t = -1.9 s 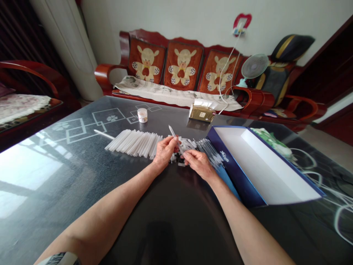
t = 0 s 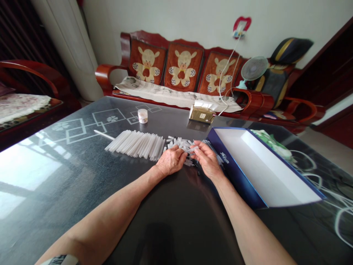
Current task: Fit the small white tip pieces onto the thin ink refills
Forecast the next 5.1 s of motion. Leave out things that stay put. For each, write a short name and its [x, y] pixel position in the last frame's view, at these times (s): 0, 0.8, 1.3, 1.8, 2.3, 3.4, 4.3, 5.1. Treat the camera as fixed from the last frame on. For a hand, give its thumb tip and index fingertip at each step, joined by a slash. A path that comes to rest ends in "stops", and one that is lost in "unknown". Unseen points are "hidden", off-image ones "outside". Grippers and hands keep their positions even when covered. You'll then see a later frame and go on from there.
translucent white pen barrel: [186, 149] [187, 152] [190, 152] [232, 141] hidden hidden hidden hidden
left hand: [186, 154]/[183, 158] [186, 155]/[182, 157] [187, 154]/[186, 147] [176, 147]/[179, 136] [178, 151]/[181, 148] [159, 143]/[160, 141] [166, 148]/[165, 145] [164, 140]/[167, 140]
right hand: [195, 149]/[195, 144] [192, 148]/[192, 148] [192, 155]/[187, 153] [237, 144]/[236, 145] unknown

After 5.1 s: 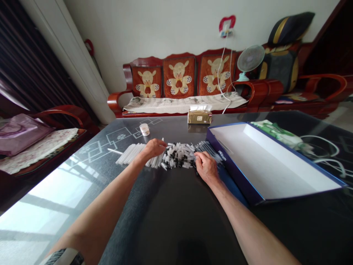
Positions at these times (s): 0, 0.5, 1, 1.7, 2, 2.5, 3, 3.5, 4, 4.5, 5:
translucent white pen barrel: [166, 146] [172, 149] [169, 152] [165, 157] stops
thin ink refill: hidden hidden hidden hidden hidden [192, 150] [184, 156] [187, 152] [187, 153] hidden hidden
left hand: [161, 148]/[166, 147] [175, 153]/[175, 151] [176, 156]/[181, 150] [180, 156]/[181, 152] [180, 156]/[183, 149] [181, 157]/[181, 153] [183, 158]/[182, 156] [179, 154]/[178, 155] [180, 157]/[185, 151] [176, 155]/[182, 148] [176, 155]/[183, 149]
right hand: [199, 157]/[193, 155] [203, 155]/[198, 152] [209, 153]/[205, 149] [205, 156]/[206, 158] [203, 157]/[205, 158] [197, 152]/[194, 151] [191, 157]/[185, 156] [198, 151]/[196, 148] [191, 152]/[191, 152] [187, 161]/[184, 159] [195, 168]/[198, 168]

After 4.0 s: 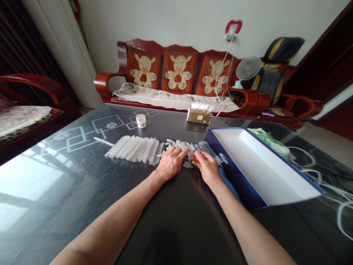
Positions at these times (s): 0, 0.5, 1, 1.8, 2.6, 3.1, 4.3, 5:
translucent white pen barrel: [168, 154] [164, 154] [165, 153] [171, 154] [173, 154] [173, 154] [174, 155] [177, 155]
right hand: [196, 152]/[195, 152] [190, 161]/[186, 158] [197, 168]/[199, 169] [192, 156]/[191, 153] [189, 159]/[190, 155] [193, 155]/[191, 160] [192, 158]/[191, 159] [193, 157]/[192, 165]

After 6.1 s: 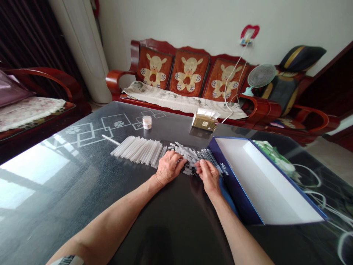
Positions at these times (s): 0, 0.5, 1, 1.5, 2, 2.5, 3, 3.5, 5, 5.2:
translucent white pen barrel: [186, 151] [177, 149] [178, 152] [176, 156] [178, 158] [181, 159] stops
left hand: [185, 160]/[183, 159] [182, 152]/[184, 150] [182, 158]/[183, 151] [183, 161]/[185, 154] [184, 161]/[185, 154] [181, 164]/[182, 159] [181, 164]/[183, 158] [183, 162]/[181, 157] [181, 162]/[183, 160] [182, 162]/[184, 157]
right hand: [202, 161]/[196, 163] [185, 173]/[184, 173] [186, 174]/[185, 173] [187, 173]/[185, 170] [188, 171]/[186, 170] [192, 166]/[190, 163] [195, 159]/[195, 156] [191, 159]/[190, 156] [183, 165]/[183, 160] [185, 163]/[186, 160]

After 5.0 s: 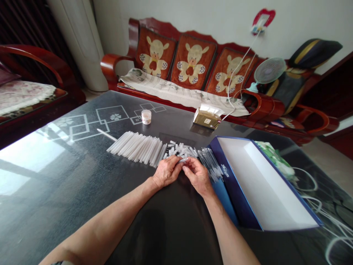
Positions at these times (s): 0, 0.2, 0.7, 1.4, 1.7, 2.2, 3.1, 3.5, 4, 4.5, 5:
translucent white pen barrel: [183, 160] [183, 160] [187, 159] [186, 159] [186, 160] [186, 162] [185, 162] [189, 164] [237, 152] [236, 156] [236, 160]
left hand: [182, 163]/[184, 161] [183, 164]/[185, 159] [183, 164]/[185, 157] [181, 164]/[184, 158] [181, 165]/[185, 159] [180, 165]/[185, 160] [180, 166]/[183, 163] [182, 167]/[188, 160] [178, 163]/[185, 153] [177, 164]/[183, 160] [168, 151]/[172, 148]
right hand: [184, 167]/[184, 161] [186, 165]/[187, 162] [196, 159]/[195, 155] [192, 161]/[191, 157] [192, 162]/[191, 159] [191, 163]/[190, 161] [190, 159]/[187, 162] [190, 168]/[187, 166] [243, 159]/[242, 159] [235, 164]/[232, 167] [215, 156]/[209, 151]

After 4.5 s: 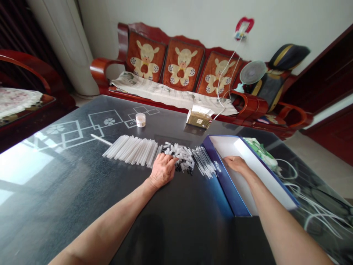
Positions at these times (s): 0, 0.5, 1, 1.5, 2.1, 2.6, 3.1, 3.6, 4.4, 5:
translucent white pen barrel: [227, 152] [226, 155] [225, 160] [225, 160] [225, 160] [225, 160] hidden hidden hidden hidden
translucent white pen barrel: hidden hidden hidden hidden [168, 153] [172, 153] hidden hidden [180, 172] [175, 160]
left hand: [173, 163]/[178, 159] [164, 152]/[167, 148] [159, 151]/[159, 153] unknown
right hand: [226, 160]/[224, 163] [207, 153]/[202, 149] [191, 163]/[187, 160] [191, 163]/[187, 160] [192, 163]/[187, 160] [197, 161]/[193, 157] [197, 152]/[195, 151] [189, 147]/[191, 147] [179, 146]/[179, 151] [190, 162]/[187, 158]

